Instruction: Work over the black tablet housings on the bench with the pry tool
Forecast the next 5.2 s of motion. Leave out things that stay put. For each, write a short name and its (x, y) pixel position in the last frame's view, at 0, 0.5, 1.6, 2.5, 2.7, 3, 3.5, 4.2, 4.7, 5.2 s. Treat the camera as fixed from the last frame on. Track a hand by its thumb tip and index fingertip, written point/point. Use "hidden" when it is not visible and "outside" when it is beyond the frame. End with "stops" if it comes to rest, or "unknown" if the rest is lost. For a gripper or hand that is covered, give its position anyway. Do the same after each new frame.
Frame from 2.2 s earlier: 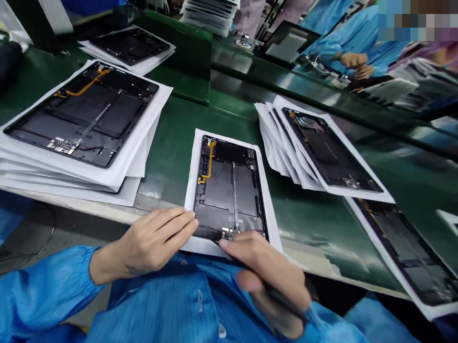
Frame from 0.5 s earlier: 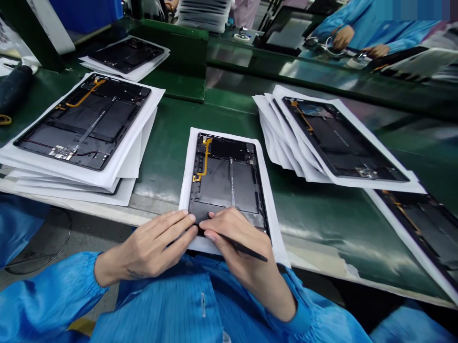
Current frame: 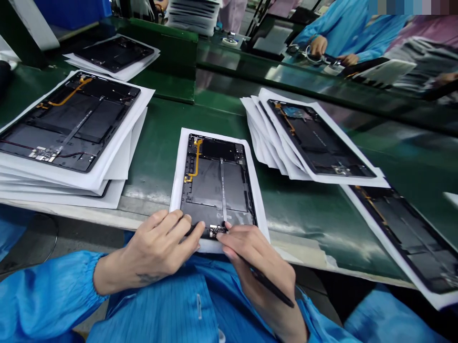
black pry tool: (261, 277) (267, 294) (231, 286) (234, 290) (234, 290) (239, 289) (234, 284) hidden hidden hidden
left hand: (194, 237)/(201, 223) (189, 238)/(201, 224) (179, 229)/(168, 227) (180, 229)/(170, 226) (177, 228)/(171, 226) (179, 227)/(174, 228) (188, 194)/(182, 173) (161, 232)/(177, 218) (163, 243)/(176, 237) (165, 244)/(177, 238)
right hand: (225, 245)/(215, 243) (228, 254)/(218, 252) (221, 253)/(211, 260) (223, 251)/(211, 253) (223, 253)/(209, 255) (227, 255)/(211, 251) (223, 258)/(209, 253) (204, 236)/(187, 212) (202, 231)/(180, 223) (202, 229)/(179, 226)

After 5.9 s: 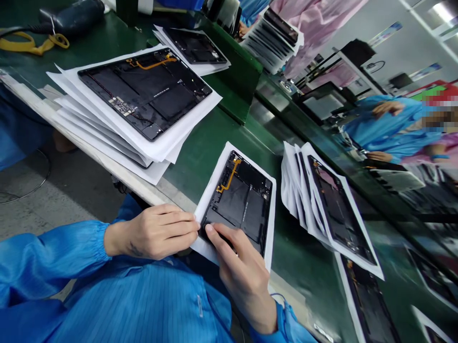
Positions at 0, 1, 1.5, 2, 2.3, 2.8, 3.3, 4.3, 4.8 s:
black pry tool: hidden hidden (285, 283) (389, 304) hidden hidden hidden (284, 301) (288, 305)
black tablet housing on white foam sheet: (240, 200) (236, 204) (228, 158) (184, 112) (151, 78) stops
black tablet housing on white foam sheet: (340, 210) (340, 210) (340, 210) (340, 210) (340, 210) (352, 208) (375, 203) (257, 216) (257, 216)
left hand: (190, 237)/(197, 235) (233, 188)/(208, 155) (227, 124)/(217, 125) unknown
right hand: (223, 242)/(205, 226) (244, 243)/(236, 239) (270, 272)/(277, 265) (382, 297)/(363, 274) (371, 249)/(360, 243) (354, 248)/(347, 249) (407, 248)/(389, 243) (257, 272)/(260, 271) (260, 274)/(263, 270)

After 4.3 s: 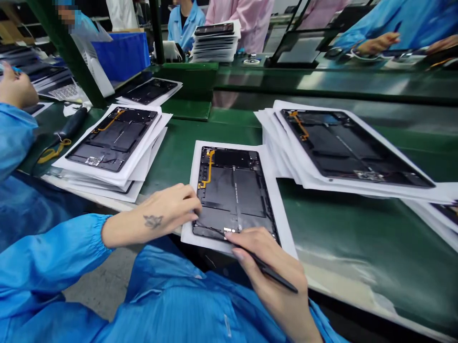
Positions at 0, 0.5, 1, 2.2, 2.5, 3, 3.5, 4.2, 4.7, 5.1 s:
black pry tool: (261, 266) (262, 267) (239, 289) (209, 251) (211, 247) (220, 256) (207, 256) (217, 258) hidden hidden
left hand: (193, 213)/(197, 211) (199, 218)/(201, 226) (199, 219)/(202, 218) (197, 221)/(199, 222) (193, 219)/(196, 216) (189, 218)/(194, 221) (183, 220)/(192, 219) (178, 228)/(191, 217) (183, 224)/(194, 204) (192, 229)/(200, 200)
right hand: (235, 246)/(226, 242) (236, 247)/(226, 239) (213, 250)/(204, 239) (216, 227)/(200, 231) (213, 227)/(199, 231) (221, 229)/(201, 221) (214, 232)/(195, 223) (201, 247)/(199, 218) (220, 228)/(195, 216) (214, 229)/(189, 217)

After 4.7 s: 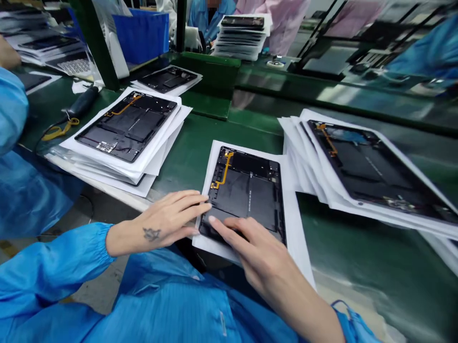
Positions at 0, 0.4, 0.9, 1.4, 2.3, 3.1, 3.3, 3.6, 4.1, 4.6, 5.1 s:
black pry tool: hidden hidden hidden hidden hidden (242, 304) (248, 305) (273, 320) (254, 305) (248, 241) (245, 241)
left hand: (195, 228)/(210, 208) (204, 234)/(216, 204) (206, 232)/(215, 205) (208, 233)/(215, 207) (205, 235)/(214, 205) (196, 231)/(205, 226) (198, 234)/(208, 224) (199, 235)/(209, 224) (196, 231)/(209, 223) (212, 252)/(215, 226) (205, 244)/(212, 228)
right hand: (238, 238)/(212, 222) (228, 237)/(203, 221) (228, 237)/(205, 223) (217, 230)/(204, 227) (225, 234)/(210, 222) (219, 256)/(212, 247) (232, 256)/(221, 245) (242, 261)/(231, 251) (238, 257)/(225, 248) (224, 226)/(215, 228) (219, 226)/(211, 230)

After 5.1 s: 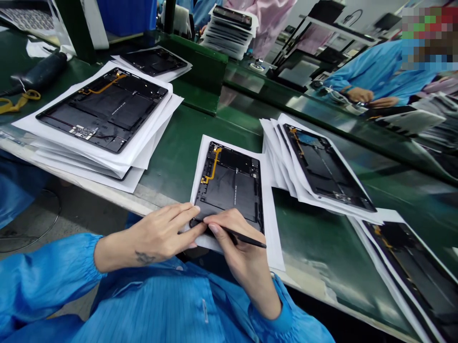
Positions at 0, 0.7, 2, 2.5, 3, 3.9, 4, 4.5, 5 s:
black pry tool: (236, 234) (265, 267) hidden hidden hidden outside outside (271, 288) (271, 288)
black tablet housing on white foam sheet: (230, 191) (230, 191) (152, 97) (99, 112) (100, 104) stops
black tablet housing on white foam sheet: (327, 167) (327, 167) (327, 167) (327, 167) (323, 160) (254, 183) (245, 190) (236, 196) (236, 196)
left hand: (196, 239)/(203, 222) (208, 233)/(214, 223) (135, 44)/(132, 55) (134, 63)/(129, 49) (263, 170)/(268, 167) (263, 180)/(252, 166) (242, 188)/(234, 173) (198, 224)/(200, 222) (201, 238)/(201, 232)
right hand: (211, 221)/(204, 225) (238, 242)/(228, 241) unknown

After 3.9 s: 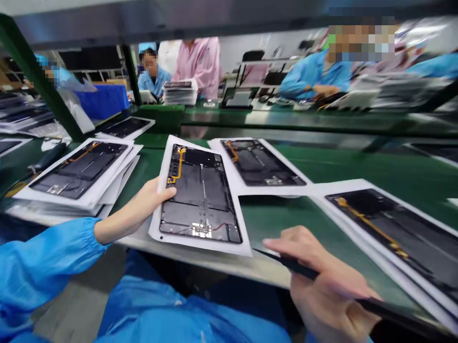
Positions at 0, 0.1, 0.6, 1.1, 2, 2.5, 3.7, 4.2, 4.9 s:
black pry tool: (315, 276) (285, 276) (204, 271) (203, 270) (170, 249) (170, 249) (162, 258) (167, 252) hidden
black tablet housing on white foam sheet: (199, 192) (198, 200) (196, 207) stops
left hand: (182, 187)/(184, 180) (176, 197)/(179, 189) (152, 235)/(158, 234) (158, 247)/(160, 243) (160, 227)/(161, 229) (157, 229)/(160, 228) (150, 231)/(157, 228) (148, 240)/(157, 230) (162, 242)/(170, 211)
right hand: (334, 269)/(267, 243) (261, 264)/(236, 250) (187, 257)/(176, 252) (186, 253)/(174, 250) (173, 233)/(163, 233) (170, 233)/(163, 240) (173, 236)/(159, 232) (153, 249)/(161, 226) (178, 235)/(161, 230)

